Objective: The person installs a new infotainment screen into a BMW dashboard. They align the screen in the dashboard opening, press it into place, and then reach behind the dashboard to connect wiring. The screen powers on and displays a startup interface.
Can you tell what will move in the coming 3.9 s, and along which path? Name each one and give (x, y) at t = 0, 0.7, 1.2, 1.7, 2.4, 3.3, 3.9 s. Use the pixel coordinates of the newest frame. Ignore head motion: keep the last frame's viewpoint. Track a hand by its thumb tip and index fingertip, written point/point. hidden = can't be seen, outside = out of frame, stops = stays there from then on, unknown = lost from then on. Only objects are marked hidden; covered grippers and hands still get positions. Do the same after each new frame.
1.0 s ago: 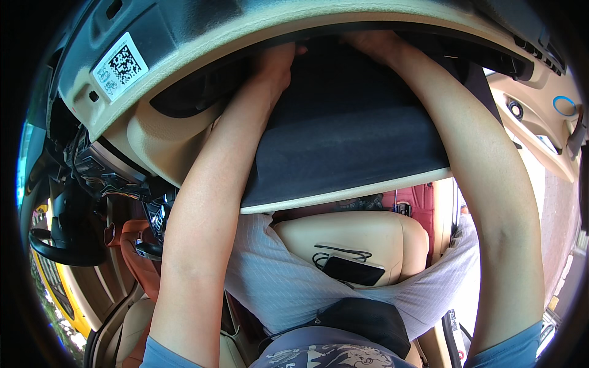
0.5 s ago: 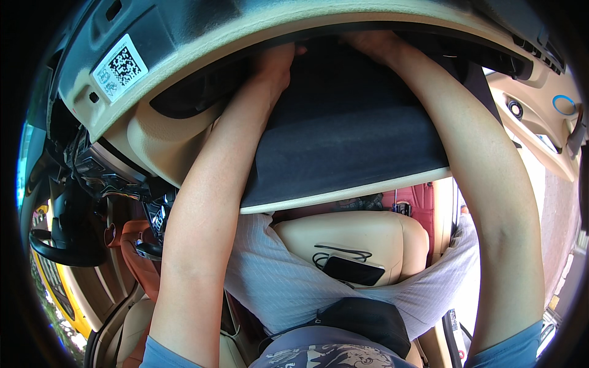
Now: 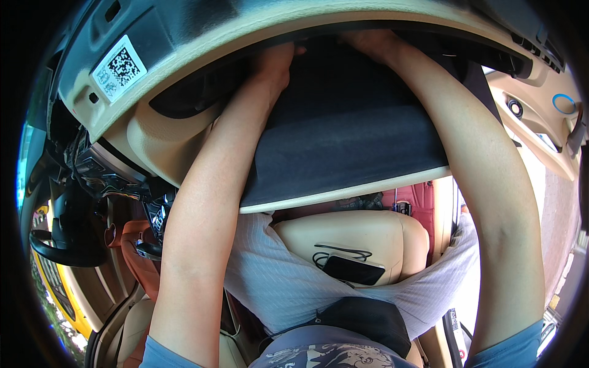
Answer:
black looped cable: (341, 252) (341, 252) (341, 252) (341, 252) (341, 252) (341, 252) (355, 246)
left hand: (296, 26)/(293, 19) (297, 26)/(296, 19) (296, 25)/(297, 18) (297, 28)/(300, 17) (303, 24)/(305, 19) (314, 22)/(307, 21) (340, 266)/(348, 259)
right hand: (337, 21)/(329, 10) (336, 18)/(327, 11) (336, 16)/(326, 11) (340, 13)/(331, 11) (343, 16)/(334, 14) (316, 25)/(309, 19) (361, 276)/(355, 254)

